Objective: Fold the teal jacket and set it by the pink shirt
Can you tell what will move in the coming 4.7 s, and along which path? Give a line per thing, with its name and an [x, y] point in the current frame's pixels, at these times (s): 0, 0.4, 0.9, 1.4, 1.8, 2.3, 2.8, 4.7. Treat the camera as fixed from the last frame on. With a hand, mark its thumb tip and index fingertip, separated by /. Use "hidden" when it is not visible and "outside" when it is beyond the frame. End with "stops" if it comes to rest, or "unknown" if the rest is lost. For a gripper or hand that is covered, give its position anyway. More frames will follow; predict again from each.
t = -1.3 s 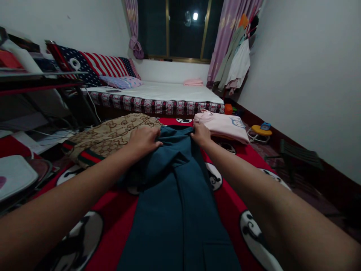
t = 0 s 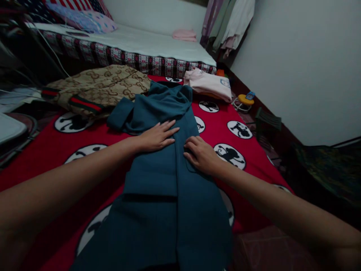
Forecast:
teal jacket: [164, 166] [164, 152] [165, 154] [172, 150] [172, 149] [172, 147] [170, 135] [172, 99]
left hand: [175, 139]/[180, 127] [126, 109]/[127, 104] [124, 98]/[121, 101] unknown
right hand: [186, 148]/[185, 146] [169, 119]/[171, 106] [178, 113]/[179, 107] [196, 110]/[192, 113] [186, 132]/[188, 114] [191, 131]/[190, 131] [179, 97]/[181, 90] unknown

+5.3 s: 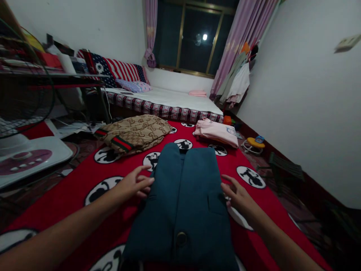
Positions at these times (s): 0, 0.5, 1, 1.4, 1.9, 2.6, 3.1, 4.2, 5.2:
teal jacket: [183, 199] [181, 191] [183, 198] [180, 196] [181, 198] [181, 198] [188, 170] [187, 171] [188, 165]
left hand: [158, 181]/[152, 170] [162, 152]/[163, 144] [184, 159]/[185, 154] [178, 151]/[179, 148] [168, 146]/[170, 149] [177, 153]/[172, 150] [185, 132]/[181, 122] [166, 189]/[166, 188] [162, 190]/[165, 180]
right hand: [218, 185]/[218, 176] [204, 158]/[203, 149] [183, 161]/[184, 153] [185, 152]/[187, 148] [195, 151]/[196, 151] [194, 158]/[207, 149] [204, 144]/[209, 134] [209, 192]/[201, 186] [151, 156]/[167, 155]

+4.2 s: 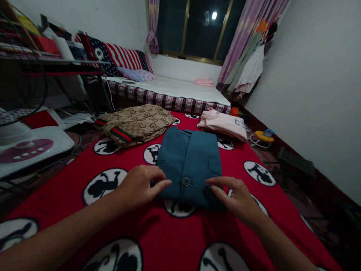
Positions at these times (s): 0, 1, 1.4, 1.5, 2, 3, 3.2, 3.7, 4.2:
teal jacket: [189, 166] [191, 160] [195, 165] [195, 165] [183, 131] [204, 175] stops
left hand: [166, 185]/[166, 184] [162, 185]/[165, 174] [164, 185]/[159, 173] [166, 186]/[163, 175] [197, 148]/[193, 140] [179, 157]/[182, 151] [193, 170]/[200, 160] [217, 192]/[222, 185] [182, 157]/[188, 154]
right hand: [213, 189]/[205, 183] [151, 149]/[168, 148] [160, 152]/[167, 150] [168, 151]/[171, 149] [191, 118]/[191, 113] [219, 163]/[218, 160] [220, 164]/[218, 161] [200, 146]/[210, 139] [218, 149]/[226, 145]

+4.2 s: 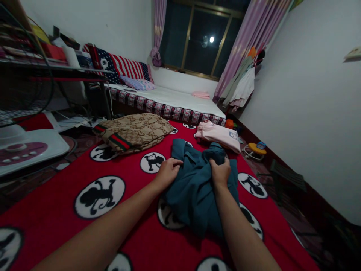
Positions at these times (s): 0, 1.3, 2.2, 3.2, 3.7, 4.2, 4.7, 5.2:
teal jacket: [200, 184] [201, 188] [201, 189] [206, 188] [209, 189] [209, 189] [203, 188] [204, 184]
left hand: [179, 165]/[185, 162] [186, 155]/[191, 156] [198, 162]/[199, 156] [191, 186]/[191, 164] [191, 181]/[190, 164] [195, 183]/[191, 179] [175, 161]/[175, 164] [170, 197]/[170, 197]
right hand: [213, 159]/[222, 155] [222, 165]/[220, 163] [218, 165]/[216, 163] [188, 145]/[184, 143] [196, 141]/[196, 137] [212, 151]/[220, 156] [199, 142]/[202, 137] [230, 214]/[227, 208]

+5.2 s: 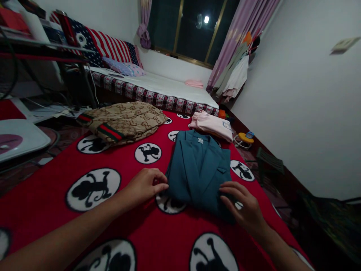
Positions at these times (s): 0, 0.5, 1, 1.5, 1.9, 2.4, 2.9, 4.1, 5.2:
teal jacket: [200, 172] [201, 170] [201, 171] [204, 169] [202, 172] [201, 169] [200, 169] [209, 170] [210, 119]
left hand: [168, 185]/[167, 185] [165, 182]/[159, 185] [171, 164]/[168, 155] [185, 152]/[190, 145] [187, 155]/[183, 143] [184, 154]/[178, 139] [178, 162]/[169, 154] [182, 145]/[186, 145] [180, 162]/[185, 165]
right hand: [224, 196]/[221, 191] [222, 207]/[223, 212] [231, 182]/[231, 180] [230, 164]/[226, 159] [226, 159]/[230, 157] [221, 155]/[224, 150] [221, 160]/[230, 156] [204, 150]/[204, 146] [212, 120]/[209, 114]

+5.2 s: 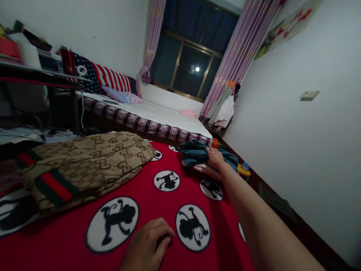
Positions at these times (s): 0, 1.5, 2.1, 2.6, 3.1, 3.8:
left hand: [166, 236]/[173, 243] [167, 235]/[174, 237] [197, 161]/[208, 146] [188, 163]/[189, 150] [188, 154]/[191, 154] [190, 184]/[187, 170]
right hand: [208, 157]/[204, 149] [209, 140]/[216, 137] [221, 154]/[226, 149] [220, 165]/[232, 159] [232, 161]/[231, 152] [208, 175]/[216, 166]

